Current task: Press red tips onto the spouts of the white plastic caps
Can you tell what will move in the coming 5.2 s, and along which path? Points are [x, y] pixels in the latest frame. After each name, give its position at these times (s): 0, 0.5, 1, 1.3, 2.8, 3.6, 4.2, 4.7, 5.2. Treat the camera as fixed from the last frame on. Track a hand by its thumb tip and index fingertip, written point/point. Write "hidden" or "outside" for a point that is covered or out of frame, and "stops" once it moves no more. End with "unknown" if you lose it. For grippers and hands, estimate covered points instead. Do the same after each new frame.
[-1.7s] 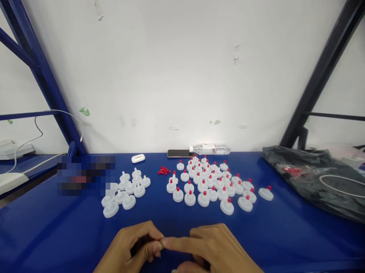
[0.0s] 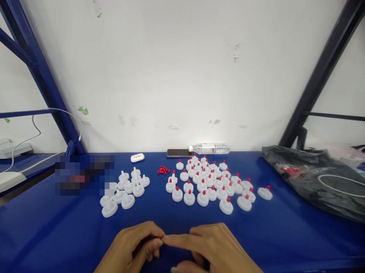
left hand: [163, 236]/[161, 257] [161, 235]/[160, 258] [160, 234]/[162, 255] [161, 235]/[161, 255] [161, 247]/[167, 224] [162, 247]/[167, 220] [163, 241]/[166, 222] [162, 233]/[164, 221] [143, 175]/[143, 171]
right hand: outside/[163, 242] outside/[164, 242] outside/[163, 243] outside/[162, 244] [179, 256]/[171, 237] [180, 249]/[174, 225] [175, 236]/[168, 220] [171, 168]/[170, 167] [167, 165]/[171, 167]

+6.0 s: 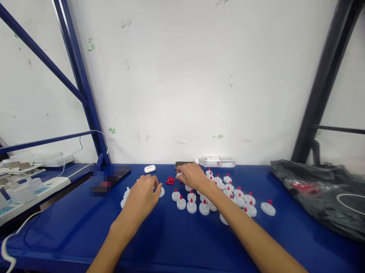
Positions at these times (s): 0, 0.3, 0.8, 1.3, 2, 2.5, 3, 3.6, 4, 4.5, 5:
white plastic spout cap: [161, 192] [162, 209] [162, 205] [161, 195] [158, 184] [157, 175] [156, 174] [159, 182] [173, 200] stops
white plastic spout cap: hidden hidden hidden hidden hidden hidden hidden hidden hidden [150, 188] [158, 197]
white cap with red tip: [180, 178] [177, 183] [176, 187] [176, 187] [176, 187] [176, 187] hidden hidden hidden hidden hidden
small red tip: hidden hidden hidden hidden [165, 181] [163, 174] [167, 181] [170, 188] [173, 193] stops
left hand: [158, 183]/[158, 190] [160, 201]/[160, 205] [157, 208]/[158, 205] [159, 198]/[161, 194] [157, 187]/[159, 180] [163, 173]/[161, 167] [162, 172]/[163, 166] [167, 180]/[167, 179] [175, 191]/[178, 197] [151, 185]/[153, 183] [156, 193]/[157, 194]
right hand: [177, 177]/[179, 174] [176, 185]/[177, 182] [176, 176]/[176, 176] [182, 181]/[182, 183] [165, 182]/[165, 181] [162, 173]/[161, 173] [160, 177]/[157, 167] [177, 190]/[175, 187] [189, 182]/[187, 178] [178, 183]/[174, 185] [176, 183]/[173, 182]

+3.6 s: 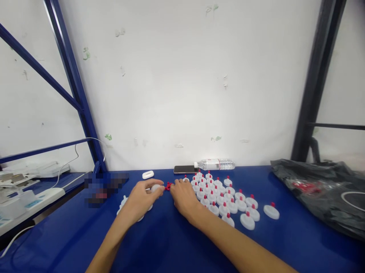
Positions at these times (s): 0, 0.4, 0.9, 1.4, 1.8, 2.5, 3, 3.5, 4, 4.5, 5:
white plastic spout cap: [156, 189] [171, 207] stops
white plastic spout cap: hidden hidden [148, 195] [157, 204] [158, 197] [153, 187] [153, 185] [153, 186] [179, 188] hidden hidden
white plastic spout cap: [138, 215] [138, 215] [138, 215] [138, 215] [138, 215] [138, 215] [138, 215] [138, 215] [138, 215] [155, 211] [153, 198]
small red tip: hidden hidden hidden hidden [165, 189] [159, 185] [160, 183] hidden hidden hidden hidden
left hand: [165, 186]/[164, 185] [174, 197]/[177, 204] [148, 192]/[151, 189] [154, 200]/[155, 201] [156, 200]/[159, 195] [154, 188]/[157, 179] [162, 179]/[163, 177] [159, 185]/[161, 180] [140, 196]/[135, 198] [155, 209]/[155, 203] [152, 200]/[155, 194]
right hand: [176, 196]/[174, 192] [188, 186]/[186, 183] [177, 189]/[173, 190] [175, 188]/[172, 188] [166, 188]/[164, 189] [159, 185]/[158, 185] [156, 184]/[156, 182] [154, 185]/[153, 185] [180, 183]/[176, 183] [176, 188]/[174, 189] [173, 183]/[173, 186]

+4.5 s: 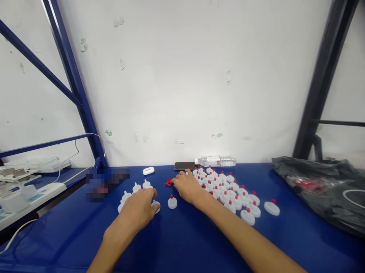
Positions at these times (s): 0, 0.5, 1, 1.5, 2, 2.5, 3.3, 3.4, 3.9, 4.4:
white plastic spout cap: [156, 206] [155, 193] [158, 189] [157, 179] [157, 182] [156, 182] [154, 182] [154, 181] [180, 187] hidden
small red tip: hidden [173, 180] [161, 182] [162, 174] hidden hidden hidden hidden hidden hidden
left hand: [156, 205]/[156, 199] [153, 196]/[156, 190] [162, 190]/[160, 189] [166, 179]/[166, 175] [164, 173]/[167, 171] [165, 176]/[166, 173] [163, 183]/[166, 174] [164, 181]/[165, 171] [134, 175]/[138, 163] [128, 177]/[140, 178]
right hand: [177, 184]/[175, 185] [174, 179]/[173, 182] [160, 180]/[159, 183] [162, 172]/[158, 174] [160, 178]/[156, 175] [158, 183]/[156, 174] [163, 182]/[155, 182] [163, 180]/[156, 181] [180, 182]/[179, 185] [172, 186]/[171, 187]

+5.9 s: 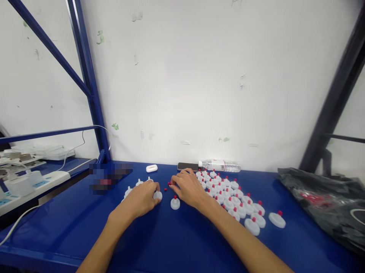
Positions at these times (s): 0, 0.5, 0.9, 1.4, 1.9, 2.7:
white plastic spout cap: [157, 196] [159, 191] [158, 193] [160, 191] [161, 189] [163, 187]
left hand: [157, 197]/[159, 193] [158, 193]/[160, 189] [157, 195]/[158, 191] [161, 193]/[162, 189] [163, 191]/[163, 188] [166, 189]/[165, 187]
right hand: [171, 184]/[173, 186] [170, 194]/[168, 193] [170, 188]/[171, 191] [168, 185]/[165, 188] [169, 182]/[166, 185] [168, 182]/[164, 183]

